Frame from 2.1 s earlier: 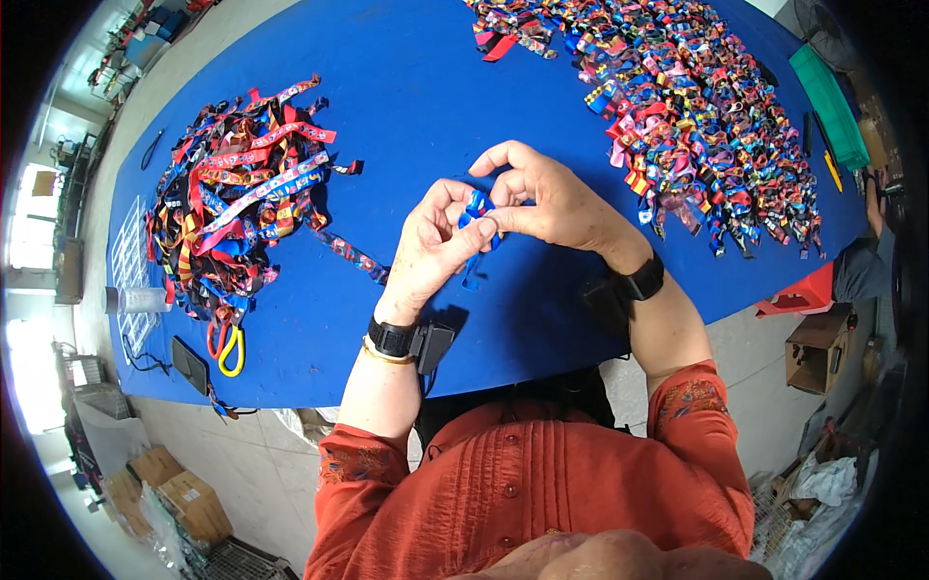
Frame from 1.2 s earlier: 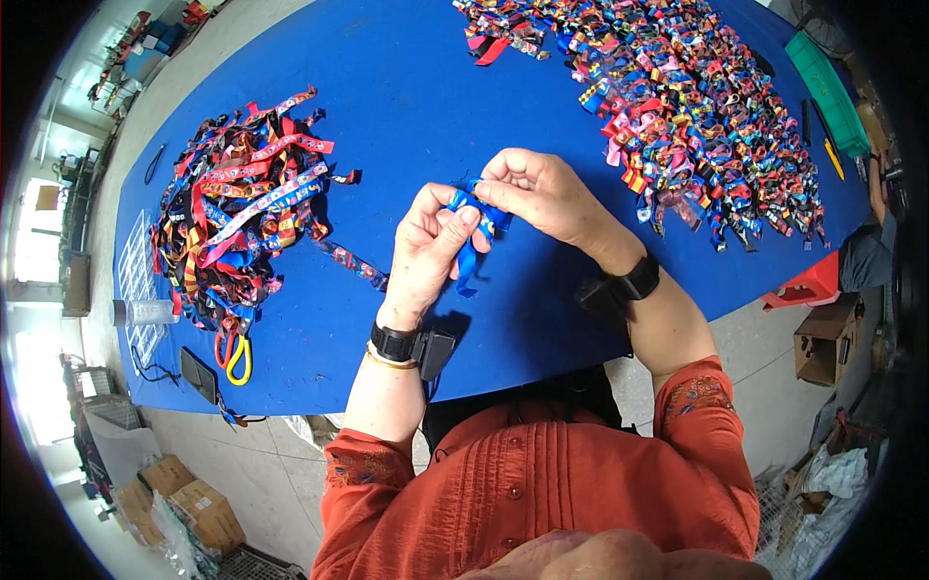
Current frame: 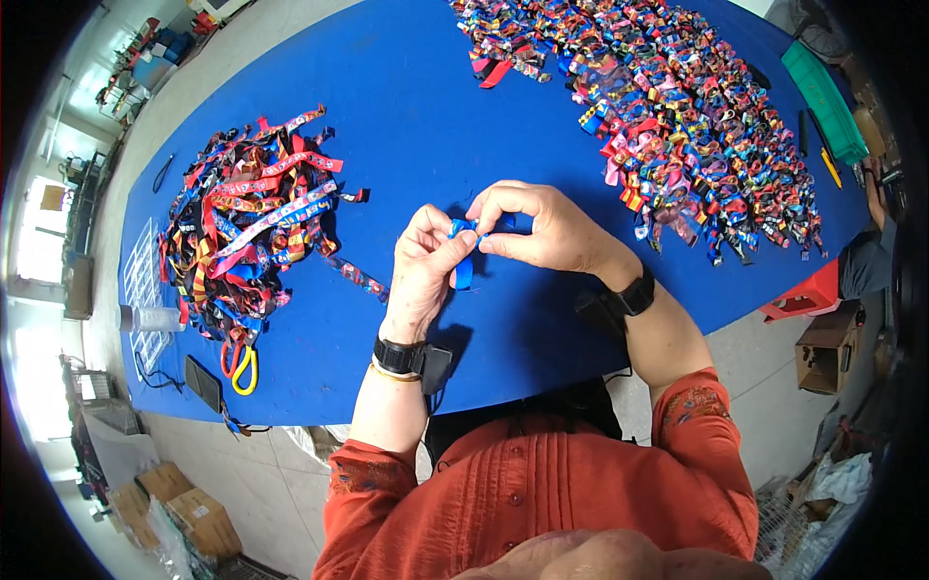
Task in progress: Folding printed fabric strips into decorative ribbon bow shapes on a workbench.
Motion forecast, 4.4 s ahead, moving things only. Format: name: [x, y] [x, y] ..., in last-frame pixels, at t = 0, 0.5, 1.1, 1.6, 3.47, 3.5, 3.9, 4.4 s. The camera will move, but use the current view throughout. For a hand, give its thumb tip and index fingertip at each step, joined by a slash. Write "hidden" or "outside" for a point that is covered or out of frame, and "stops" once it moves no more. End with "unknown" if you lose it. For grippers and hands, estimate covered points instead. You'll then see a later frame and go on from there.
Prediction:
blue printed fabric ribbon: [464, 236] [473, 237] [478, 227] [480, 225] [481, 239] stops
left hand: [469, 234]/[450, 234] [479, 245]/[458, 243] [483, 247]/[462, 244] [479, 240]/[458, 241] [472, 246]/[459, 247] [473, 245]/[460, 247] [478, 249]/[465, 248] [486, 257]/[470, 257]
right hand: [488, 247]/[491, 232] [493, 234]/[476, 211] [492, 233]/[473, 211] [493, 235]/[479, 206] [484, 226]/[478, 239] [484, 228]/[478, 241] [489, 228]/[484, 238] [493, 211]/[490, 225]

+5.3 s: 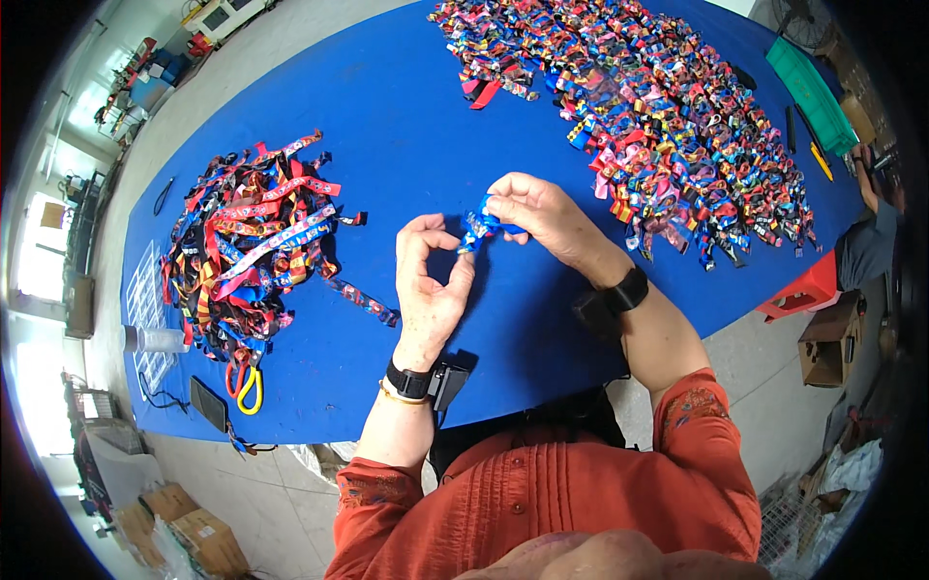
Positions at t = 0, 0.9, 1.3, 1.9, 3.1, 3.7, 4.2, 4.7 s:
blue printed fabric ribbon: [480, 226] [476, 241] [481, 256] [481, 254] [474, 242] [470, 246] [464, 241] [486, 268]
left hand: [464, 251]/[451, 240] [454, 244]/[461, 227] [477, 253]/[481, 244] [474, 255]/[479, 251] [447, 239]/[448, 233] [457, 241]/[468, 236] [454, 237]/[460, 235] [486, 261]/[492, 258]
right hand: [491, 203]/[488, 209] [481, 220]/[477, 220] [481, 233]/[479, 234] [486, 239]/[482, 240] [485, 230]/[484, 228] [482, 238]/[477, 231] [479, 263]/[469, 241] [480, 241]/[472, 242]

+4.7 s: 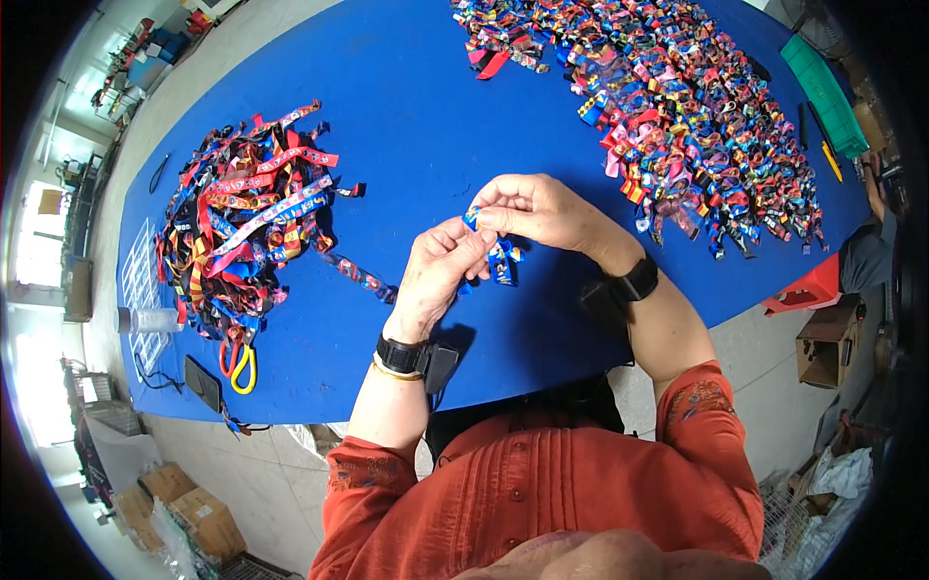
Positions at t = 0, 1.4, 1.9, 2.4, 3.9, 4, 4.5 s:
blue printed fabric ribbon: [491, 244] [477, 227] [475, 226] [478, 227] [481, 228] [482, 233] [475, 221]
left hand: [490, 236]/[497, 234] [472, 222]/[472, 216] [469, 223]/[467, 218] [471, 224]/[470, 219] [478, 227]/[474, 224] [480, 230]/[475, 227] [460, 211]/[470, 214]
right hand: [484, 216]/[476, 216] [487, 211]/[487, 213] [489, 204]/[491, 203] [490, 213]/[488, 213] [493, 204]/[494, 206] [496, 204]/[493, 203] [487, 211]/[489, 212]

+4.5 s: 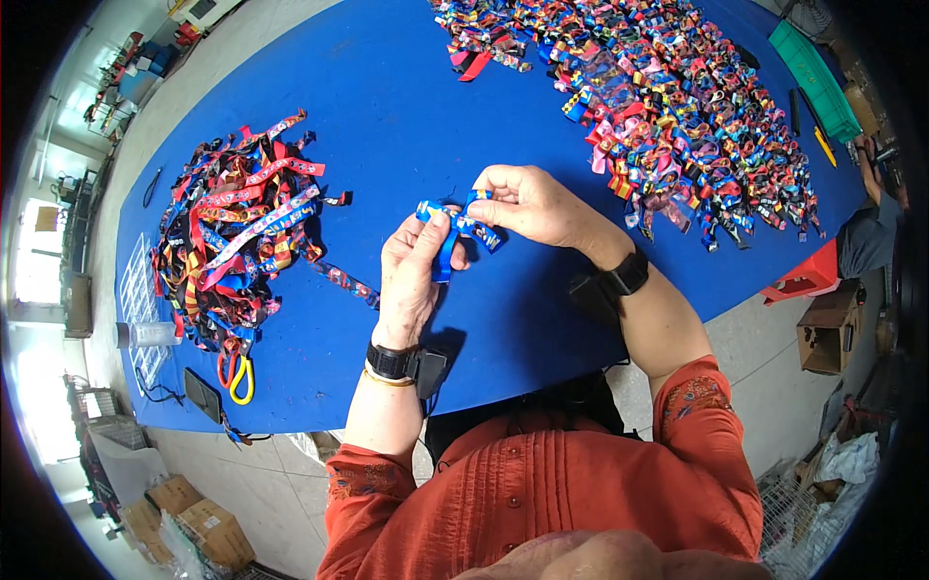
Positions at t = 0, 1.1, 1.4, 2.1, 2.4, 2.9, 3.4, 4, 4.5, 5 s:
blue printed fabric ribbon: [460, 225] [468, 218] [468, 202] [466, 222] [474, 236] [478, 241] [473, 237] [463, 237] [475, 244] [476, 232]
left hand: [445, 215]/[455, 218] [455, 230]/[442, 231] [415, 218]/[404, 212] [445, 223]/[451, 227] [465, 234]/[469, 233] [468, 237]/[467, 237] [467, 237]/[458, 234] [460, 233]/[449, 230] [474, 244]/[464, 239] [467, 231]/[467, 234]
right hand: [472, 215]/[474, 215] [468, 197]/[473, 193] [475, 183]/[481, 183] [482, 171]/[481, 179] [466, 214]/[467, 215] [467, 212]/[467, 212] [468, 205]/[467, 201] [478, 220]/[484, 218] [468, 223]/[467, 226] [462, 213]/[464, 217]

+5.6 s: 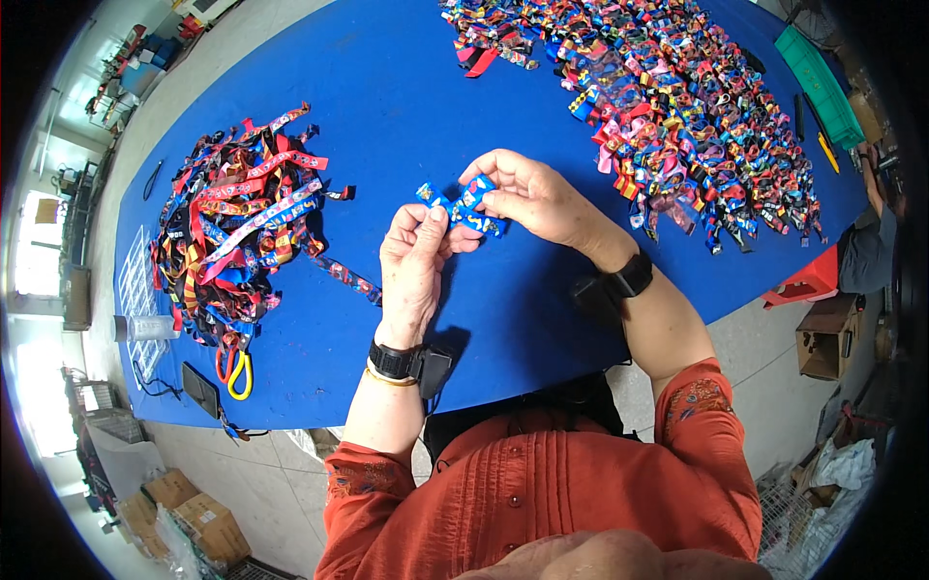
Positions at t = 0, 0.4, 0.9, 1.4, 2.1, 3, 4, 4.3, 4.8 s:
left hand: [435, 210]/[441, 213] [452, 218]/[461, 217] [434, 211]/[449, 200] [435, 213]/[444, 190] [439, 217]/[444, 199] [442, 214]/[448, 215] [441, 183]/[454, 190] [442, 184]/[457, 190] [436, 180]/[457, 204]
right hand: [483, 202]/[464, 181] [491, 191]/[467, 180] [492, 193]/[474, 182] [490, 195]/[475, 186] [479, 199]/[466, 189] [478, 197]/[469, 201] [490, 174]/[484, 173] [498, 174]/[491, 173] [497, 176]/[490, 184]

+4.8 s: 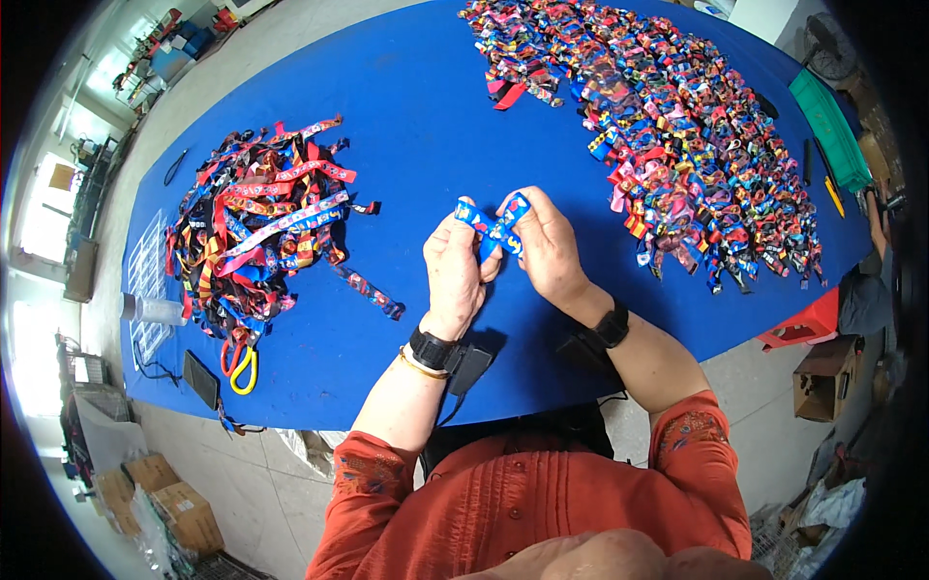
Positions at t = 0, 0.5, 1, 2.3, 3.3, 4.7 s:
blue printed fabric ribbon: [493, 231] [492, 230] [494, 220] [492, 211] [521, 178] [527, 96]
left hand: [460, 205]/[477, 230] [461, 218]/[490, 225] [484, 217]/[491, 225] [492, 221]/[492, 232] [492, 224]/[498, 223] [499, 231]/[504, 235]
right hand: [517, 207]/[509, 214] [515, 203]/[504, 216] [520, 199]/[512, 207] [501, 211]/[502, 207] [531, 167]/[532, 164] [531, 94]/[544, 90]

